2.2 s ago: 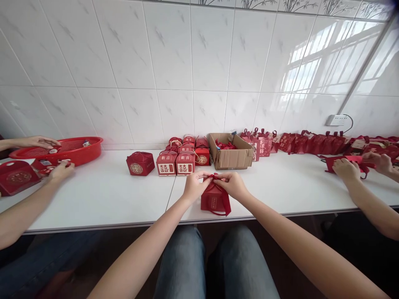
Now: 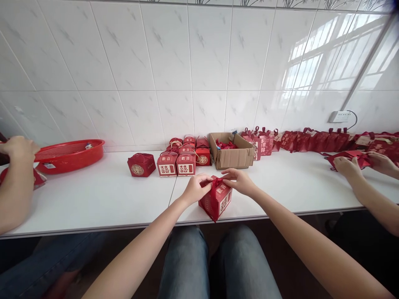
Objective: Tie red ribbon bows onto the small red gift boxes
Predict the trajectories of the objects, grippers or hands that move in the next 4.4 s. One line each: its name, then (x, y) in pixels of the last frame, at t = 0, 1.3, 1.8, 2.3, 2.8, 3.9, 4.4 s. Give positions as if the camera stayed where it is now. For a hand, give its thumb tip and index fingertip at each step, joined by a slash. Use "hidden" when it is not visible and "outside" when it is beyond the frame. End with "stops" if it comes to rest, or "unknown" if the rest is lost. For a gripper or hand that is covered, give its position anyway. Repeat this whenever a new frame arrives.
right hand: (224, 181)/(221, 175) (229, 184)/(216, 182) (225, 182)/(227, 183) (223, 179)/(224, 178) (221, 184)/(219, 178) (220, 184)/(220, 181) (215, 181)/(221, 186)

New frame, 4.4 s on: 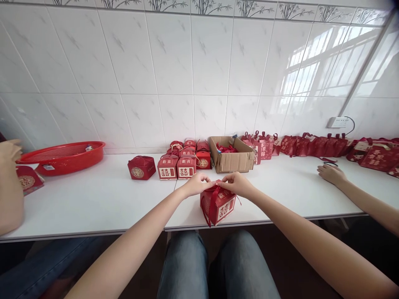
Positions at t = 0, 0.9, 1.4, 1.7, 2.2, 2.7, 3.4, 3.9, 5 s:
left hand: (218, 183)/(211, 188) (220, 184)/(209, 190) (217, 184)/(207, 189) (218, 181)/(211, 188) (224, 189)/(218, 181) (228, 189)/(226, 191) (222, 181)/(220, 183) (210, 177)/(207, 179) (202, 187)/(203, 184)
right hand: (216, 184)/(222, 189) (218, 185)/(219, 189) (219, 189)/(218, 193) (224, 179)/(223, 178) (229, 171)/(230, 173) (236, 203)/(236, 205) (235, 206)/(236, 203) (208, 186)/(213, 185) (218, 177)/(223, 182)

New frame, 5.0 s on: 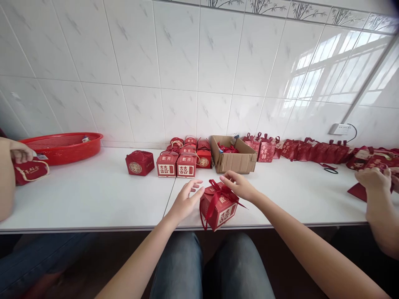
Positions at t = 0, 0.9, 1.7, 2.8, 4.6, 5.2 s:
red gift box with ribbon bow: (219, 207) (218, 207) (218, 206) (260, 195) (285, 167) (285, 167)
red gift box with gold emblem and red cord: (140, 163) (140, 163) (140, 163) (140, 163) (178, 157) (214, 176)
left hand: (203, 188)/(204, 184) (219, 180)/(215, 186) (216, 186)/(211, 189) (192, 202)/(192, 204) (184, 169)/(172, 156) (213, 185)/(205, 168)
right hand: (221, 178)/(225, 183) (231, 188)/(233, 190) (219, 187)/(237, 193) (253, 200)/(285, 184) (266, 198)/(279, 197) (255, 163)/(257, 161)

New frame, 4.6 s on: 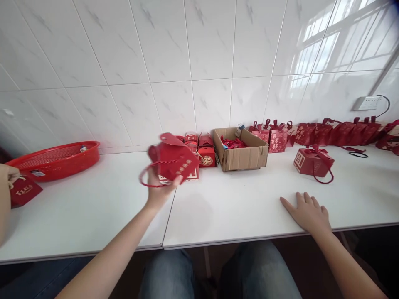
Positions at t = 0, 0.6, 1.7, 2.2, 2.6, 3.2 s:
red gift box with gold emblem and red cord: (175, 160) (219, 175) (221, 182) stops
red satin ribbon: hidden hidden (233, 147) (275, 120) (285, 106) (302, 83)
left hand: (181, 176)/(165, 162) (219, 187)/(208, 168) (217, 194)/(211, 172) stops
right hand: (283, 197)/(298, 193) (266, 158)/(268, 155) (235, 150)/(234, 152) (287, 104)/(281, 115) unknown

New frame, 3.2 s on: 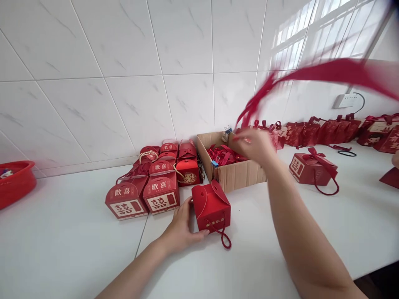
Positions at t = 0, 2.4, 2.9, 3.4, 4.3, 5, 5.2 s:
red gift box with gold emblem and red cord: (211, 208) (215, 230) stops
red satin ribbon: (312, 73) hidden hidden (168, 142) (205, 146) (220, 144) (209, 140)

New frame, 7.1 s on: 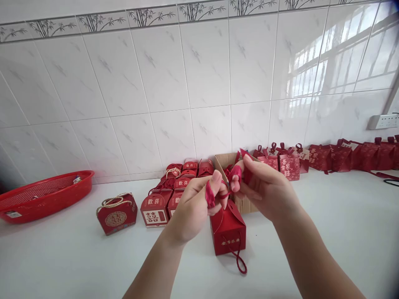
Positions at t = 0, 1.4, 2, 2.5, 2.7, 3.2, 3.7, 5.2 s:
red satin ribbon: (226, 184) (246, 193) (243, 195) (242, 196) (241, 196) (240, 192) (239, 193) (237, 178)
left hand: (223, 172)/(219, 206) (229, 205)/(230, 232) (233, 205)/(224, 238) (229, 213)/(221, 241) (229, 211)/(221, 241) (224, 205)/(219, 228) (225, 202)/(224, 225) (227, 199)/(228, 190)
right hand: (246, 157)/(239, 182) (251, 198)/(265, 193) (240, 212)/(257, 203) (237, 217)/(253, 208) (237, 218)/(254, 207) (234, 197)/(255, 199) (230, 199)/(254, 205) (245, 164)/(247, 185)

